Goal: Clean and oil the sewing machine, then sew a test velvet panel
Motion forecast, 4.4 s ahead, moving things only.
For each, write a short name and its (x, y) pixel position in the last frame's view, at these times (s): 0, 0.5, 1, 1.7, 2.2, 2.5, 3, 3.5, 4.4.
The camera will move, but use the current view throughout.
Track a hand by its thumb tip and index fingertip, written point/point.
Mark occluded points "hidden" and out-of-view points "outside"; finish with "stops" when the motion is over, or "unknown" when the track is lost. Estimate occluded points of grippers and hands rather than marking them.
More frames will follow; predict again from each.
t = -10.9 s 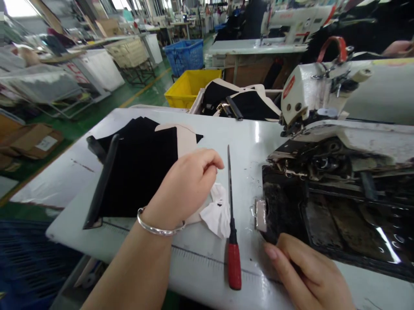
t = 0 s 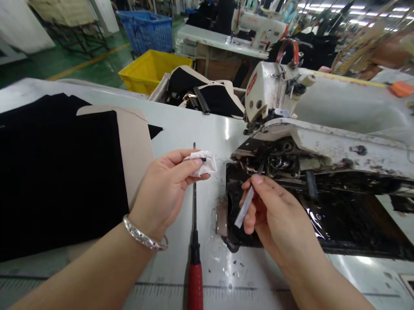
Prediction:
crumpled white tissue: (204, 164) (207, 164) (210, 167) (212, 168) stops
metal tweezers: (249, 198) (248, 194) (242, 185) (238, 184) (242, 191) (239, 188) (243, 194) (243, 195) (235, 223)
left hand: (205, 158)/(206, 155) (208, 159)/(209, 156) (210, 161)/(212, 158) (212, 162)/(215, 159) (213, 162)/(216, 159) (214, 161)/(216, 159) (213, 162)/(215, 161) (213, 162)/(216, 161) (217, 163)/(220, 159)
right hand: (253, 175)/(244, 187) (255, 167)/(246, 178) (252, 166)/(243, 177) (248, 168)/(242, 178) (249, 171)/(242, 181) (247, 171)/(240, 181) (251, 172)/(243, 184) (250, 176)/(243, 189) (226, 200)/(226, 228)

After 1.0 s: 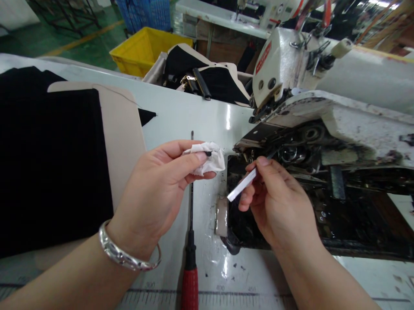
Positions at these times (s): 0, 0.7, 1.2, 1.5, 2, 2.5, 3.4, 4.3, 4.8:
crumpled white tissue: (210, 159) (211, 160) (212, 161) (212, 161) (212, 160) (213, 161) (215, 161) (192, 136) (221, 154)
metal tweezers: (246, 182) (242, 180) (246, 188) (242, 184) (247, 191) (247, 193) (238, 226) (247, 218) (284, 199)
left hand: (209, 152)/(212, 149) (212, 153)/(215, 150) (214, 153)/(217, 150) (214, 152)/(217, 150) (213, 153)/(216, 152) (213, 153)/(217, 152) (218, 155)/(222, 150) (199, 142)/(191, 137) (218, 157)/(213, 149)
right hand: (260, 159)/(248, 172) (255, 161)/(247, 173) (255, 165)/(246, 176) (252, 165)/(244, 176) (257, 167)/(247, 180) (256, 171)/(247, 185) (228, 200)/(226, 231) (242, 196)/(238, 224) (303, 165)/(284, 183)

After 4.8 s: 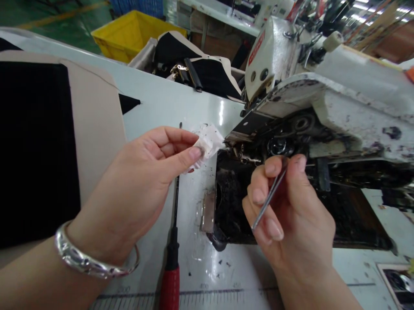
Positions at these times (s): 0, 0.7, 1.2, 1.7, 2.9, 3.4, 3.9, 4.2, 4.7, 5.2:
crumpled white tissue: (208, 145) (208, 146) (205, 144) (253, 150) hidden hidden hidden (278, 150) (284, 150) (271, 154)
metal tweezers: (272, 192) (266, 194) (265, 198) (324, 291) hidden hidden hidden hidden hidden (302, 243)
left hand: (204, 148)/(200, 139) (205, 151)/(200, 142) (203, 150)/(200, 140) (259, 158)/(247, 150) unknown
right hand: (292, 157)/(272, 175) (292, 156)/(270, 176) (281, 164)/(260, 187) (316, 305)/outside unknown

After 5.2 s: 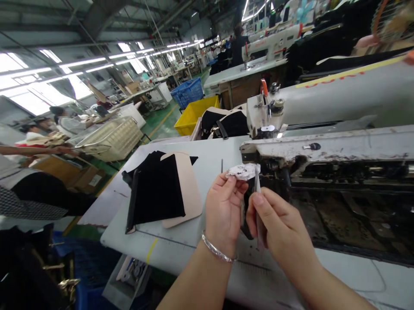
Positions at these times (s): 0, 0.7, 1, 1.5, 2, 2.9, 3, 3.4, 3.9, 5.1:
crumpled white tissue: (243, 172) (199, 161) (221, 174) (224, 179) stops
metal tweezers: (258, 207) (244, 209) (259, 195) (260, 194) (260, 193) (261, 191) (261, 190) (259, 193) (259, 188) (259, 193)
left hand: (237, 175)/(237, 175) (203, 165)/(195, 163) (221, 175)/(216, 169) (224, 178)/(220, 172) stops
right hand: (253, 196)/(252, 218) (237, 199)/(240, 217) (262, 177)/(255, 187) (263, 175)/(258, 187) (263, 173)/(257, 185) (265, 173)/(258, 186) (265, 172)/(259, 185) (260, 180)/(256, 191) (261, 171)/(256, 183) (262, 175)/(258, 185)

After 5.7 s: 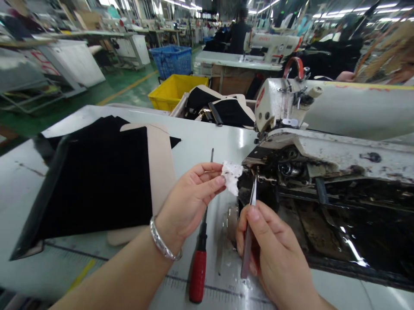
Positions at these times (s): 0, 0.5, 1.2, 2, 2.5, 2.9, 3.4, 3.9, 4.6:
crumpled white tissue: (232, 177) (229, 182) (213, 166) (218, 171) (218, 171) (219, 171) (219, 171) (229, 178) hidden
metal tweezers: (250, 226) (240, 234) (260, 195) (265, 197) (264, 200) (265, 201) (264, 198) (243, 223) (258, 201)
left hand: (228, 178)/(222, 168) (240, 190)/(231, 182) (217, 170)/(219, 168) (222, 174)/(224, 172) (221, 174)/(223, 172) (222, 174)/(223, 172) (222, 174)/(224, 172) (227, 173)/(233, 179) unknown
right hand: (249, 207)/(241, 231) (229, 214)/(236, 239) (262, 181)/(255, 190) (269, 180)/(262, 190) (266, 181)/(261, 192) (269, 179)/(262, 193) (267, 181)/(261, 192) (238, 207)/(236, 232) (259, 190)/(252, 202)

